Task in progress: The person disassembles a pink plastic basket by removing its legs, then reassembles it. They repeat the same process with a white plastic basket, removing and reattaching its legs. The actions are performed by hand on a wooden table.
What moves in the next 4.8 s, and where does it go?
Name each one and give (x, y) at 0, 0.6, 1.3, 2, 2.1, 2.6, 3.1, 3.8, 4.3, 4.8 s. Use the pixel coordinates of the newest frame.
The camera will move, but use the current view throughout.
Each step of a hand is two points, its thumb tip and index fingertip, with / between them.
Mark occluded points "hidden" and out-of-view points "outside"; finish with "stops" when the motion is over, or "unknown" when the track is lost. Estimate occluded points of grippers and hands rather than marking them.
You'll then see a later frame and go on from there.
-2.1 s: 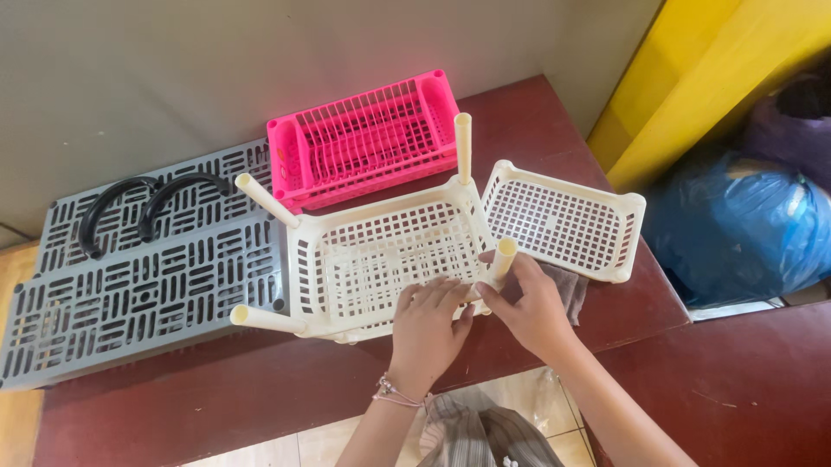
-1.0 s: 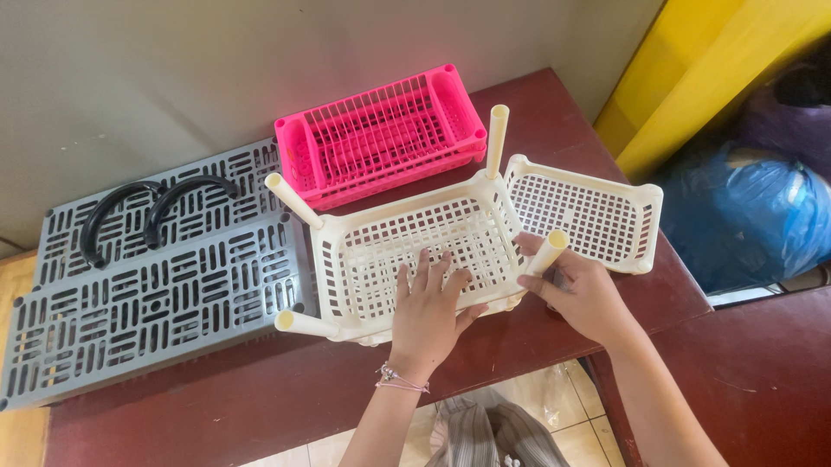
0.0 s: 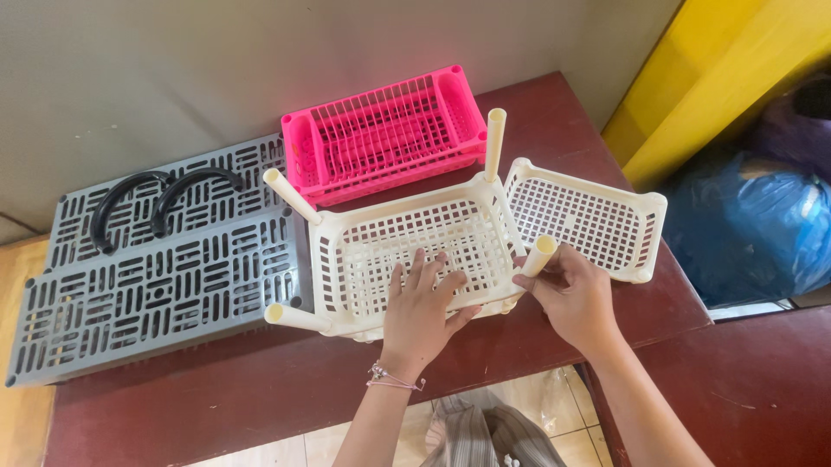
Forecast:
white plastic tube leg: (535, 259) (535, 263) (537, 258) (540, 261) (540, 262) (538, 257) (571, 240) (582, 251) (579, 260) (579, 260)
left hand: (476, 307)/(459, 280) (476, 309)/(461, 283) (477, 310)/(463, 284) (476, 311)/(463, 284) (476, 311)/(463, 285) (477, 312)/(464, 285) (479, 313)/(465, 284) (479, 313)/(463, 289) (488, 317)/(467, 290) (497, 231)/(481, 214)
right hand: (522, 279)/(529, 263) (525, 284)/(520, 262) (525, 283)/(528, 264) (520, 283)/(532, 264) (523, 283)/(527, 267) (521, 285)/(524, 266) (529, 262)/(541, 252) (599, 269)/(599, 250) (503, 235)/(520, 199) (500, 241)/(503, 194)

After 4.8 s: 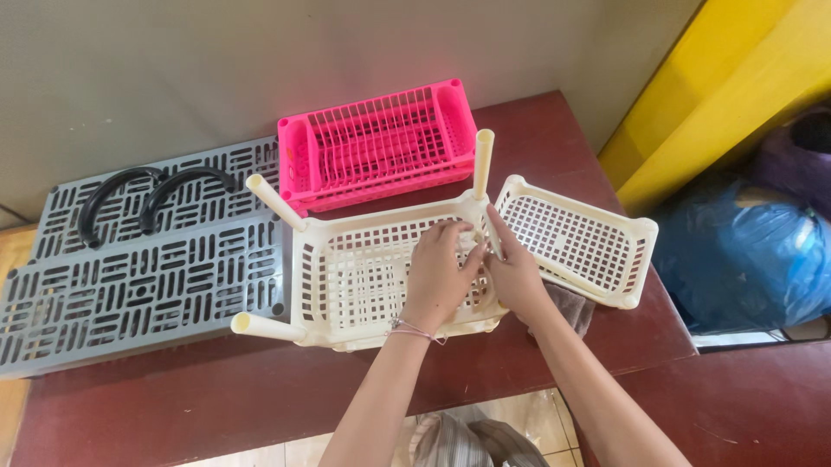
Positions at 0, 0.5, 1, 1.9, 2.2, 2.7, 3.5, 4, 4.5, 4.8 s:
white plastic tube leg: (482, 163) (467, 159) (470, 161) (462, 153) (460, 152) (465, 147) (453, 122) (484, 143) (554, 201) (548, 250)
left hand: (482, 246)/(468, 227) (480, 195)/(466, 163) (475, 191)/(477, 185) (481, 192)/(467, 184) (480, 193)/(468, 184) (484, 192)/(468, 181) (488, 170)/(470, 168) (505, 216)/(496, 200) (524, 276)/(522, 228) (524, 284)/(521, 248)
right hand: (486, 255)/(492, 208) (478, 259)/(487, 209) (483, 263)/(493, 217) (477, 260)/(487, 215) (478, 262)/(486, 214) (480, 262)/(489, 216) (480, 264)/(492, 217) (498, 236)/(509, 202) (560, 232)/(563, 215) (571, 276)/(566, 252)

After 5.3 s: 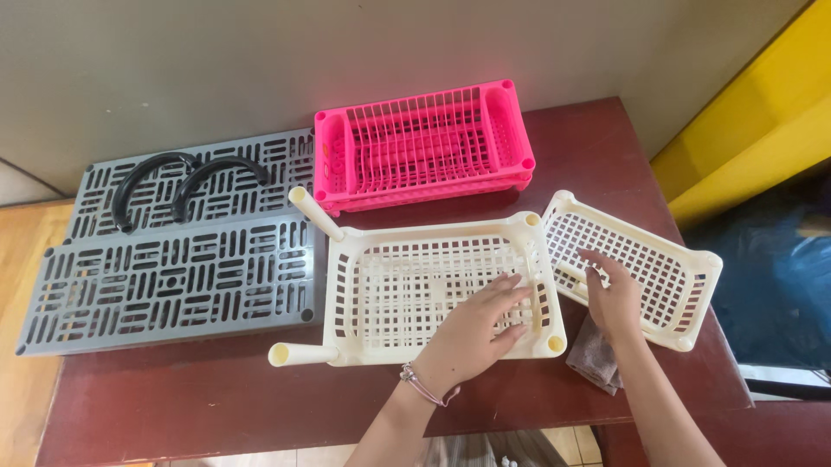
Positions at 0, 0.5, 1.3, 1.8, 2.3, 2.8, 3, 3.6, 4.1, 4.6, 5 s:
white plastic tiered basket: (440, 291) (440, 291) (455, 282) (451, 283) (447, 281) (447, 281) (445, 280) (443, 279) (445, 279) (422, 279) (413, 277)
white plastic tube leg: (304, 354) (304, 354) (293, 340) (318, 335) (305, 339) (292, 343) (290, 339) (278, 338) (283, 322) (295, 286) (460, 267)
left hand: (526, 330)/(533, 287) (443, 349)/(444, 302) (314, 347)/(304, 299) (354, 335)/(334, 330) (343, 351)/(341, 333) (341, 353)/(339, 341) (342, 351)/(339, 332) (342, 353)/(339, 337) (347, 337)/(352, 321) (370, 301)/(365, 279) (478, 332)/(461, 259)
right hand: (590, 271)/(584, 255) (486, 273)/(487, 233) (401, 289)/(398, 258) (397, 292)/(397, 259) (395, 295)/(393, 263) (396, 295)/(394, 261) (396, 295)/(393, 261) (395, 294)/(393, 260) (395, 293)/(394, 260) (389, 320)/(388, 282) (513, 294)/(510, 258)

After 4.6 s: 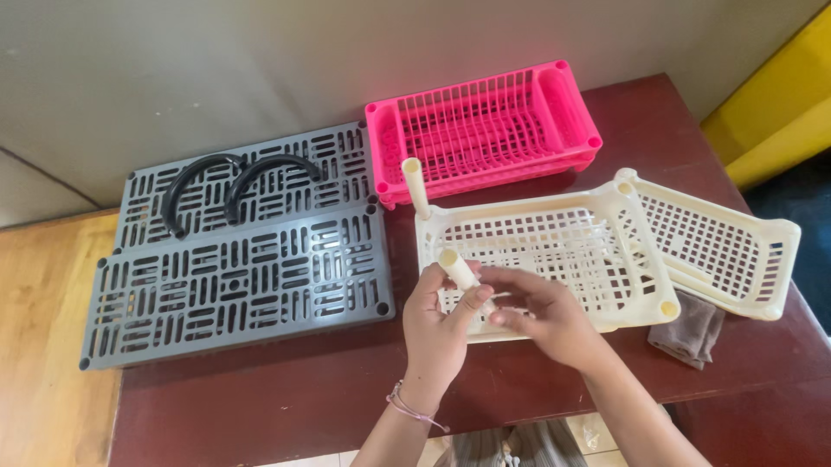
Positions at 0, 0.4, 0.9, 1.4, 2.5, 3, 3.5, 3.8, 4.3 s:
white plastic tiered basket: (540, 265) (526, 264) (516, 269) (522, 269) (529, 264) stops
white plastic tube leg: (461, 272) (618, 245) (662, 260) (683, 254) stops
white plastic tube leg: (417, 188) (417, 188) (417, 188) (417, 188) (404, 186) (403, 185) (402, 184) (399, 181) (397, 178)
left hand: (488, 291)/(473, 269) (610, 314)/(577, 241) (595, 334)/(598, 272) (612, 332)/(604, 272) (413, 206)/(404, 196) (414, 205)/(407, 200) (417, 203)/(406, 197) (419, 199)/(402, 200) (418, 195)/(398, 200)
right hand: (496, 310)/(487, 272) (631, 274)/(624, 238) (687, 279)/(676, 258) (677, 246)/(671, 230) (482, 302)/(478, 262) stops

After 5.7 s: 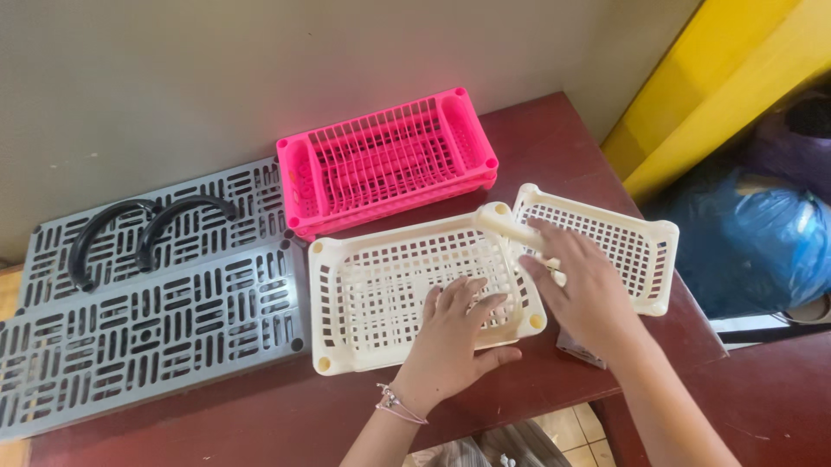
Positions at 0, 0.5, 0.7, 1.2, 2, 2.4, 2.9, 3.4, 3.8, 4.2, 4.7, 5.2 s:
white plastic tiered basket: (422, 291) (428, 292) (429, 295) (433, 299) (446, 290) (441, 294) (438, 295) (441, 290) (437, 286) (441, 285) (435, 283) (427, 289)
white plastic tube leg: (512, 230) (594, 257) (586, 259) (613, 228) stops
left hand: (515, 352)/(497, 297) (509, 350)/(513, 302) (511, 348)/(514, 301) (445, 339)/(435, 313) (362, 373)/(337, 324) (358, 378)/(352, 342) (354, 385)/(374, 331) (349, 365)/(389, 349) (340, 367)/(380, 372) (337, 361)/(365, 377) (334, 353)/(351, 338) (461, 350)/(450, 311)
right hand: (537, 261)/(538, 227) (617, 276)/(609, 256) (609, 270)/(603, 251) (496, 295)/(495, 255) (406, 366)/(373, 312) (404, 368)/(364, 316) (405, 370)/(370, 336) (409, 365)/(376, 331) (409, 364)/(375, 328) (402, 362)/(372, 329) (384, 369)/(373, 330) (550, 266)/(548, 252)

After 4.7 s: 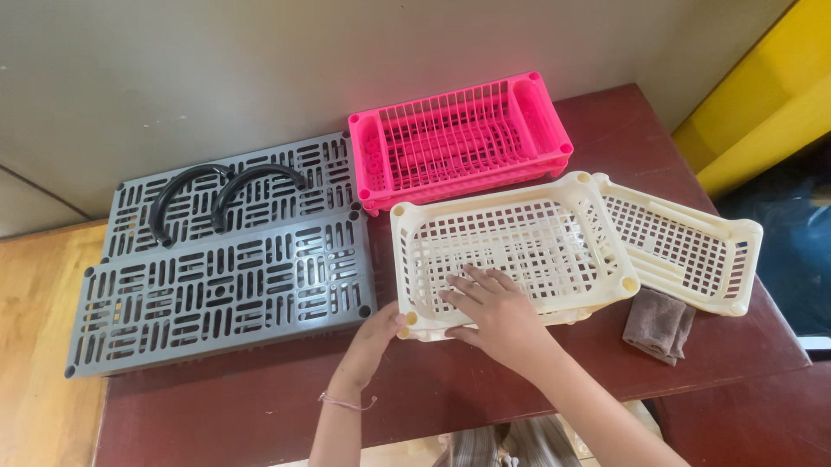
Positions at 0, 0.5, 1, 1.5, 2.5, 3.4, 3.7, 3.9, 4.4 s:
white plastic tiered basket: (508, 254) (510, 255) (502, 252) (500, 252) (509, 251) (488, 261) (493, 264) (488, 266) (480, 254)
left hand: (402, 314)/(415, 304) (540, 317)/(533, 277) (587, 302)/(578, 296) (591, 299)/(580, 294) (600, 299)/(589, 284) (366, 263)/(371, 253) (371, 288)/(376, 282) (382, 301)/(386, 296) (399, 312)/(397, 315)
right hand: (452, 333)/(445, 294) (629, 245)/(627, 231) (621, 263)/(580, 267) (624, 284)/(567, 281) (622, 269)/(588, 288) (614, 237)/(598, 226) (612, 206)/(591, 200) (598, 187)/(582, 197) (539, 234)/(558, 202)

